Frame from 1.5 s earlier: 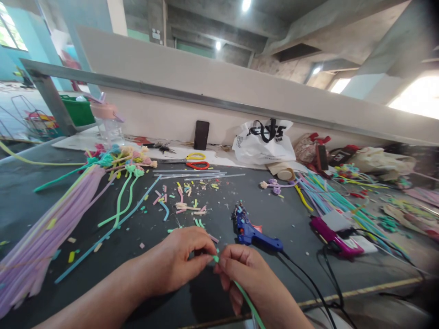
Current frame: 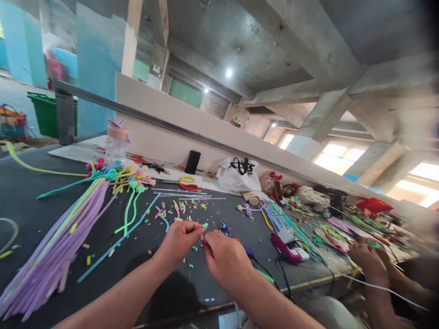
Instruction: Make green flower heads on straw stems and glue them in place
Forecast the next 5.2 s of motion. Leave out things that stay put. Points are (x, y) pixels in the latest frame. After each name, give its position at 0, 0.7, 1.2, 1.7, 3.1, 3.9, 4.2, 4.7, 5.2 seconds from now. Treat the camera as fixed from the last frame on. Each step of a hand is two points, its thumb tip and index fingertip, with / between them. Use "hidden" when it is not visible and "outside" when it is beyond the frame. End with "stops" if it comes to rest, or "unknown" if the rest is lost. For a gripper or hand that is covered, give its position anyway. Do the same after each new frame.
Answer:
long green pipe cleaner stem: (204, 228) (214, 253) (209, 233) (208, 228) (226, 233) (220, 235) (219, 232) (203, 242) (215, 238)
left hand: (208, 230)/(207, 235) (216, 258)/(213, 264) (211, 233)/(211, 238) (208, 225)/(206, 231) (215, 236)/(211, 242) (218, 244)/(218, 247) (215, 237)/(217, 242) (209, 227)/(205, 227) (217, 238)/(214, 243)
right hand: (209, 243)/(205, 248) (219, 245)/(218, 249) (213, 238)/(212, 247) (211, 239)/(210, 248) (238, 232)/(235, 232) (220, 239)/(219, 247) (217, 239)/(215, 239) (195, 277)/(198, 262) (212, 244)/(214, 238)

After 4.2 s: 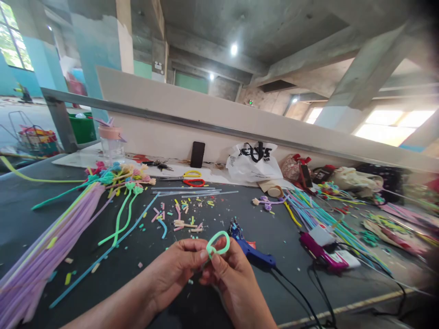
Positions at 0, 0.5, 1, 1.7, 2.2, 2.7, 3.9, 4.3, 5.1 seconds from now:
long green pipe cleaner stem: (217, 244) (198, 257) (212, 253) (212, 267) (208, 268) (207, 270) (206, 281) (207, 286) (207, 280)
left hand: (211, 252)/(215, 259) (202, 238)/(199, 237) (213, 254)/(209, 261) (209, 254)/(213, 262) (201, 256)/(205, 268) (200, 254)/(200, 268) (190, 280)/(202, 277) (193, 287)/(203, 288) (194, 283)/(201, 288)
right hand: (212, 257)/(213, 252) (191, 303)/(194, 282) (207, 262)/(213, 250) (214, 256)/(220, 262) (210, 257)/(212, 275) (203, 279)/(210, 296) (215, 288)/(220, 311) (217, 293)/(222, 317) (221, 289)/(219, 311)

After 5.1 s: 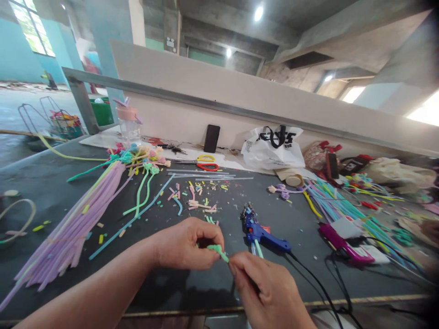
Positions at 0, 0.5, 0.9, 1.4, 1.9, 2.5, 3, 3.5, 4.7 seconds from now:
long green pipe cleaner stem: (224, 256) (220, 257) (226, 246) (224, 248) (226, 254) (224, 256) (228, 255) (224, 265) (209, 278)
left hand: (212, 257)/(218, 262) (205, 253)/(209, 261) (217, 237)/(221, 232) (222, 248)/(225, 246) (212, 254)/(227, 256) (209, 252)/(214, 260) (223, 249)/(215, 260) (217, 264)/(208, 268) (200, 252)/(183, 252)
right hand: (238, 265)/(236, 284) (236, 267)/(233, 286) (241, 258)/(233, 265) (239, 258)/(230, 265) (242, 264)/(234, 273) (245, 268)/(232, 272) (250, 267)/(235, 261) (248, 272)/(233, 274) (229, 321)/outside

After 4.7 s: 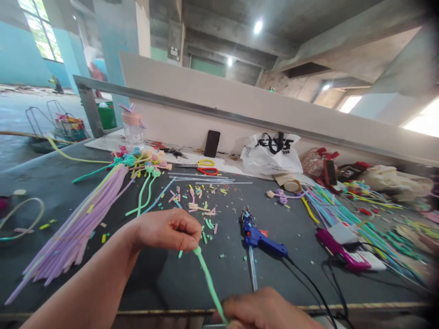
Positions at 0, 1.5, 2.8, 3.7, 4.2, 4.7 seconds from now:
long green pipe cleaner stem: (207, 276) (203, 265) (211, 278) (191, 240) (201, 232) (219, 232)
blue hot glue gun: (256, 236) (256, 236) (256, 236) (256, 236) (255, 231) (277, 248)
left hand: (199, 250)/(183, 251) (206, 260)/(197, 259) (211, 254)/(204, 253) (215, 206)/(213, 209) (218, 213)/(213, 218) (230, 219)/(220, 225)
right hand: (226, 316)/outside (202, 267)/(201, 290) (210, 252)/(203, 269) (229, 304)/(219, 301) (270, 246)/(260, 223) (258, 247)/(259, 242)

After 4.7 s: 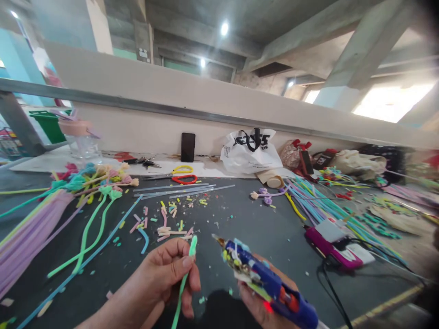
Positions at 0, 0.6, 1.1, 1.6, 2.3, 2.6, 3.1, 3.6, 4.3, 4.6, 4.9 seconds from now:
long green pipe cleaner stem: (184, 281) (182, 287) (181, 288) (180, 288) (162, 282) (150, 267) (123, 275) (129, 286) (157, 311) (158, 319) (156, 320)
blue hot glue gun: (264, 280) (245, 296) hidden hidden (245, 262) (237, 247) (226, 249) stops
left hand: (198, 256)/(189, 263) (199, 257)/(188, 267) (197, 257)/(187, 270) (195, 256)/(188, 273) (179, 240)/(176, 247) (164, 224)/(164, 228) (152, 215)/(149, 221) (162, 225)/(160, 232) (185, 274)/(180, 275) (188, 280)/(182, 282) (187, 289)/(181, 288)
right hand: (242, 282)/(242, 274) (230, 297)/(228, 300) unknown

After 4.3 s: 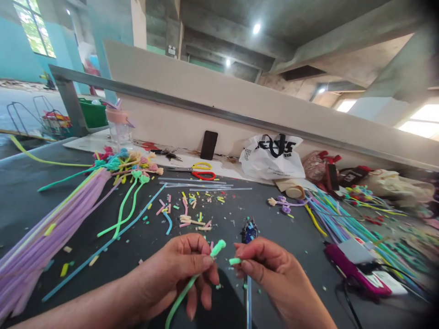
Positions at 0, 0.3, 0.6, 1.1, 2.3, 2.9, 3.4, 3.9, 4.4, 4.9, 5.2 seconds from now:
long green pipe cleaner stem: (191, 283) (190, 291) (185, 292) (191, 293) (190, 295) (188, 297) (186, 300) (186, 293) (185, 293) (184, 290) (181, 294)
short green pipe cleaner piece: (235, 261) (233, 262) (232, 265) (223, 273) (221, 272) (220, 276) (219, 278) (219, 269) (219, 269) (219, 265) (220, 262)
left hand: (215, 258)/(209, 259) (217, 264)/(210, 265) (213, 273)/(207, 271) (211, 280)/(207, 284) (209, 279)/(210, 281) (208, 286)/(210, 285) (214, 279)/(210, 284) (211, 273)/(209, 278) (212, 272)/(208, 277) (212, 269)/(208, 273) (216, 263)/(208, 275)
right hand: (238, 259)/(240, 259) (236, 259)/(239, 263) (238, 261)/(242, 270) (230, 268)/(235, 278) (231, 270)/(235, 281) (231, 273)/(236, 285) (228, 276)/(233, 288) (227, 268)/(225, 267) (227, 266)/(221, 272) (225, 260)/(220, 264) (231, 266)/(223, 254)

